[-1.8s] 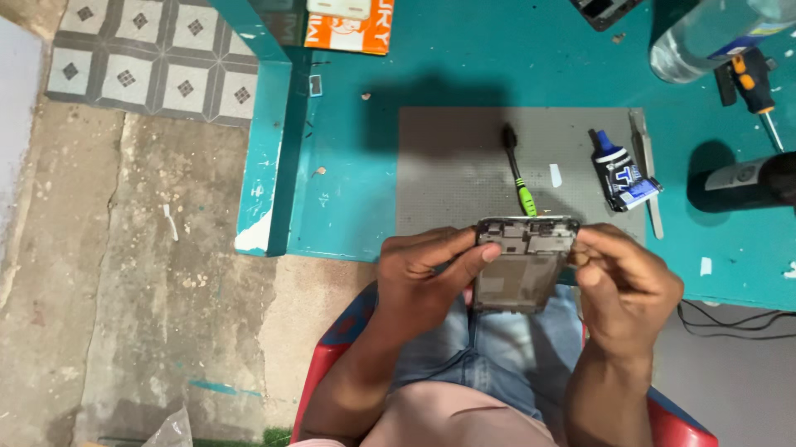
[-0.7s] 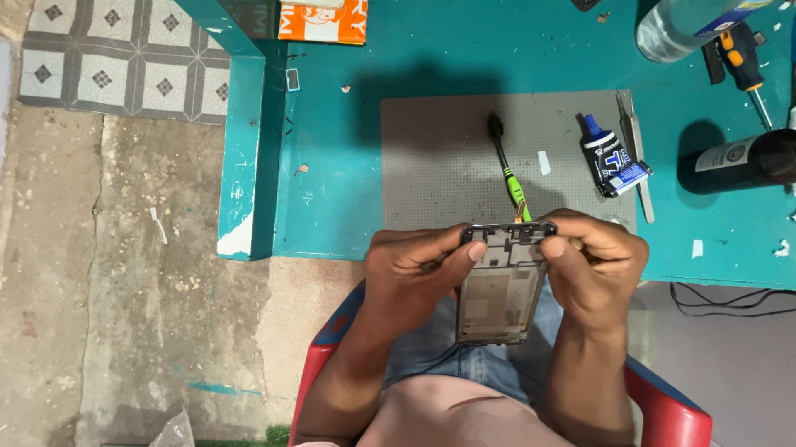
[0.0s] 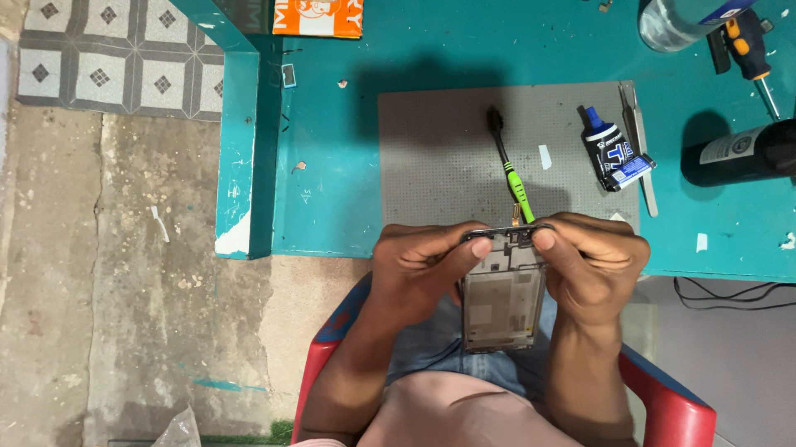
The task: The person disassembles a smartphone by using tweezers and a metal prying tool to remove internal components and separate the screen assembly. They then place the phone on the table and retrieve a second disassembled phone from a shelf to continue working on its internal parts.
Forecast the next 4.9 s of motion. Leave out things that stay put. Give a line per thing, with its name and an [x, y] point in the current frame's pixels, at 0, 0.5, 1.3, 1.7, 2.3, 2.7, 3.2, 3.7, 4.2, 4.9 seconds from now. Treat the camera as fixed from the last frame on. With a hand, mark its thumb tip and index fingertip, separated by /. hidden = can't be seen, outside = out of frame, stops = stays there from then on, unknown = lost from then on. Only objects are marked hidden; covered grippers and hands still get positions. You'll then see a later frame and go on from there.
smartphone screen assembly with metal frame: [502, 289] [471, 228] [462, 222] [482, 257] [535, 220] [518, 205] [504, 225] [492, 218] [486, 233] [432, 209]
green and black toothbrush: [512, 176] [512, 176] [512, 176] [512, 176] [512, 176] [512, 176] [512, 176] [512, 176] [512, 176] [567, 170]
left hand: [483, 243]/[492, 229] [409, 190]/[424, 176] [402, 184]/[419, 173] [445, 209]/[454, 198] [503, 254]/[478, 278] [492, 243]/[474, 269] [478, 230]/[475, 258] [458, 217]/[463, 243] [445, 216]/[448, 245] [385, 192]/[404, 213]
right hand: [540, 228]/[537, 223] [540, 268]/[528, 268] [535, 286]/[509, 291] [538, 275]/[527, 270] [578, 237]/[554, 257] [560, 240]/[533, 241] [544, 245]/[520, 253] [534, 243]/[512, 250] [528, 247]/[523, 258] [565, 190]/[579, 177]

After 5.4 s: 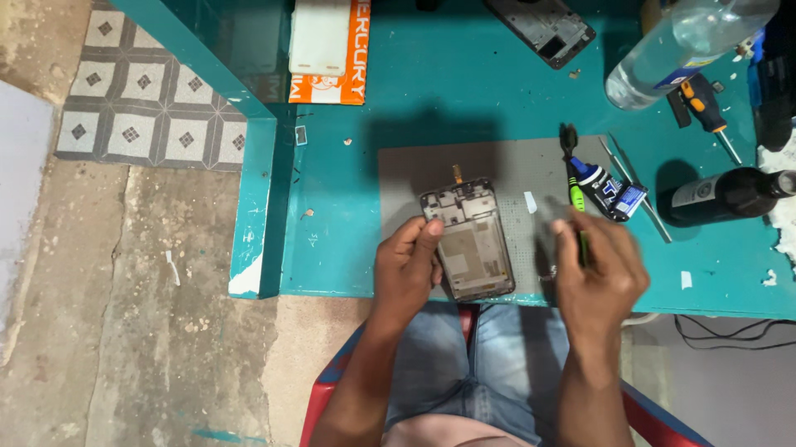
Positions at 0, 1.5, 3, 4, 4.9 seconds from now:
metal tweezers: [636, 189] [636, 189] [638, 190] [564, 262] [559, 250]
right hand: [560, 219]/[573, 213] [539, 218]/[542, 207] [647, 218]/[658, 199] [565, 303]/[581, 293] [561, 288]/[567, 277]

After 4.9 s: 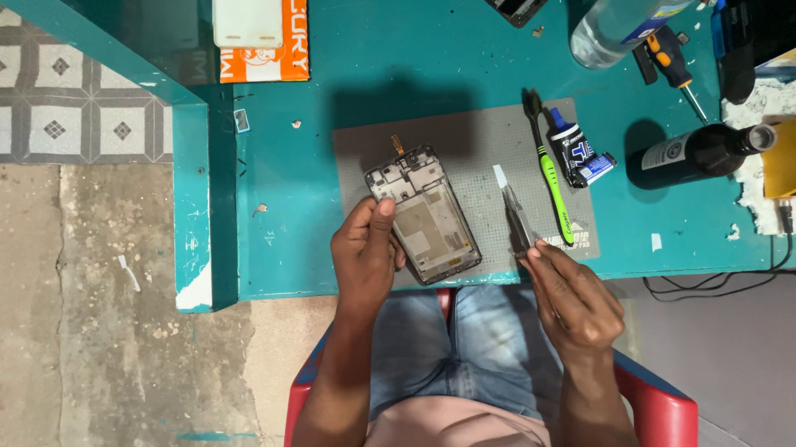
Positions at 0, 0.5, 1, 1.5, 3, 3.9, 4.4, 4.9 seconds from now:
metal tweezers: [522, 226] [520, 218] [518, 216] [519, 216] [511, 212] [509, 213] [514, 218] [531, 235]
left hand: [388, 202]/[407, 214] [392, 201]/[410, 214] [400, 201]/[414, 219] stops
right hand: [528, 260]/[534, 249] [525, 251]/[532, 240] [527, 252]/[534, 241] [528, 250]/[534, 239] [524, 246]/[529, 236] [517, 245]/[523, 237] [509, 255]/[532, 223] [579, 220]/[595, 197]

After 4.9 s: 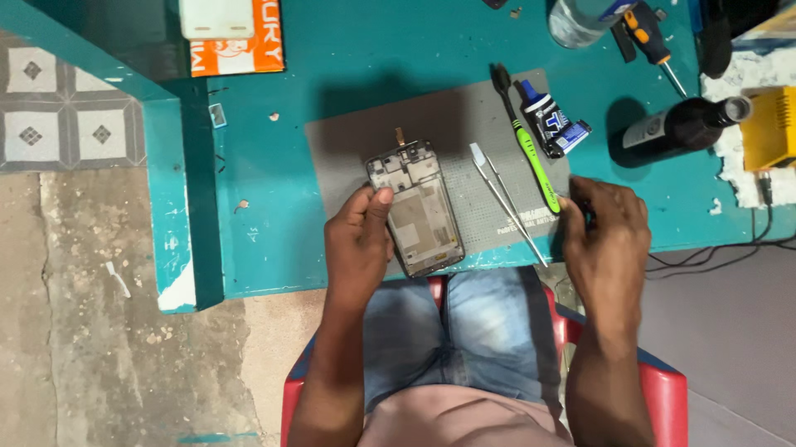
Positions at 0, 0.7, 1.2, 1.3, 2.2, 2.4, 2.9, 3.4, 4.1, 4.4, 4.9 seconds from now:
smartphone screen assembly with metal frame: [415, 210] [423, 220] stops
metal tweezers: [510, 209] [510, 209] [518, 226] [520, 230] [516, 224] [516, 224] [513, 222] [504, 216] [529, 207] [521, 197] [510, 169]
grey anti-slip work mat: [440, 174] [453, 191] stops
left hand: [388, 190]/[403, 201] [401, 196]/[410, 207] [400, 196]/[410, 209] [401, 197]/[410, 212] [401, 197]/[409, 211] [401, 198]/[410, 212] [401, 199]/[410, 210] [402, 199]/[410, 217] stops
right hand: [566, 203]/[581, 179] [579, 227]/[601, 212] [517, 246]/[534, 239] [530, 248]/[544, 245] [526, 250]/[541, 239] [524, 248]/[541, 239] [518, 242]/[530, 242] [512, 236]/[522, 243] [544, 221]/[544, 224] [531, 211]/[543, 215] [493, 196]/[503, 190]

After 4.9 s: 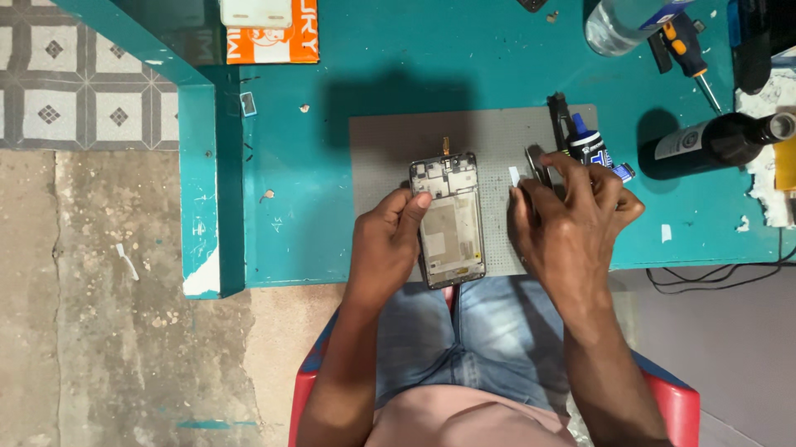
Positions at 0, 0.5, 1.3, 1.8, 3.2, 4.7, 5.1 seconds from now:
smartphone screen assembly with metal frame: [448, 221] [447, 221] [461, 230] [456, 256] [453, 263] [403, 250] [370, 250]
metal tweezers: [539, 170] [506, 215] stops
small white strip: [514, 175] [514, 173] [516, 169] [501, 176] [475, 219] [493, 246] [475, 297]
left hand: [425, 195]/[426, 216] [427, 194]/[430, 214] [443, 214]/[435, 231] [455, 234]/[445, 216] [455, 235]/[457, 206] [362, 212]/[356, 195] [328, 217]/[322, 193]
right hand: [515, 197]/[526, 191] [519, 190]/[528, 187] [529, 180]/[523, 180] [513, 189]/[509, 186] [492, 213]/[498, 214] [514, 246]/[509, 245] [488, 291]/[482, 284]

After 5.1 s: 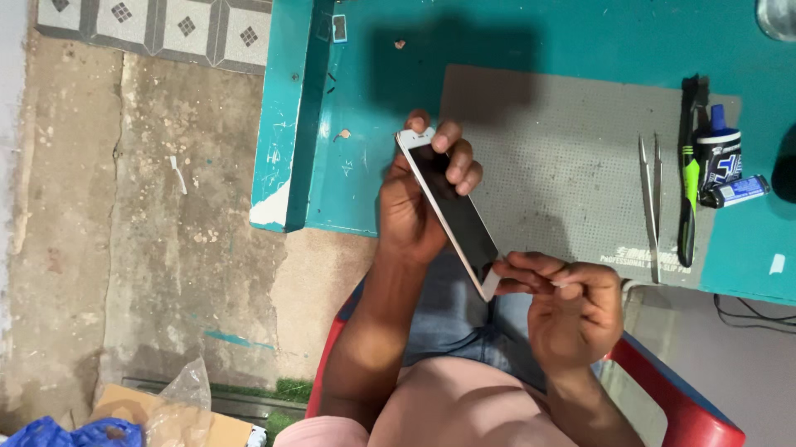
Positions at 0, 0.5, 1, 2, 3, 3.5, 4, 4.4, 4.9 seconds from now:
smartphone screen assembly with metal frame: [453, 211] [513, 162] [520, 157] [512, 160] [521, 167] [527, 170] [531, 170] [530, 175] [532, 181]
small white strip: [558, 284] [613, 236] [601, 213] [542, 201] [541, 209] [543, 208] [546, 212] [543, 216] [543, 217]
left hand: [422, 166]/[418, 138] [487, 156]/[470, 114] [529, 181]/[519, 156] [538, 190]/[532, 177] [536, 195]/[527, 174] [534, 191]/[529, 175] [533, 189]/[533, 176] [532, 194]/[534, 179] [528, 181]/[529, 178]
right hand: [570, 281]/[563, 272] [613, 246]/[601, 242] [612, 219]/[619, 218] [550, 221]/[558, 213] [552, 217]/[569, 176] [555, 207]/[566, 180] [553, 198]/[559, 187] [557, 200]/[557, 186] [552, 217]/[561, 185]

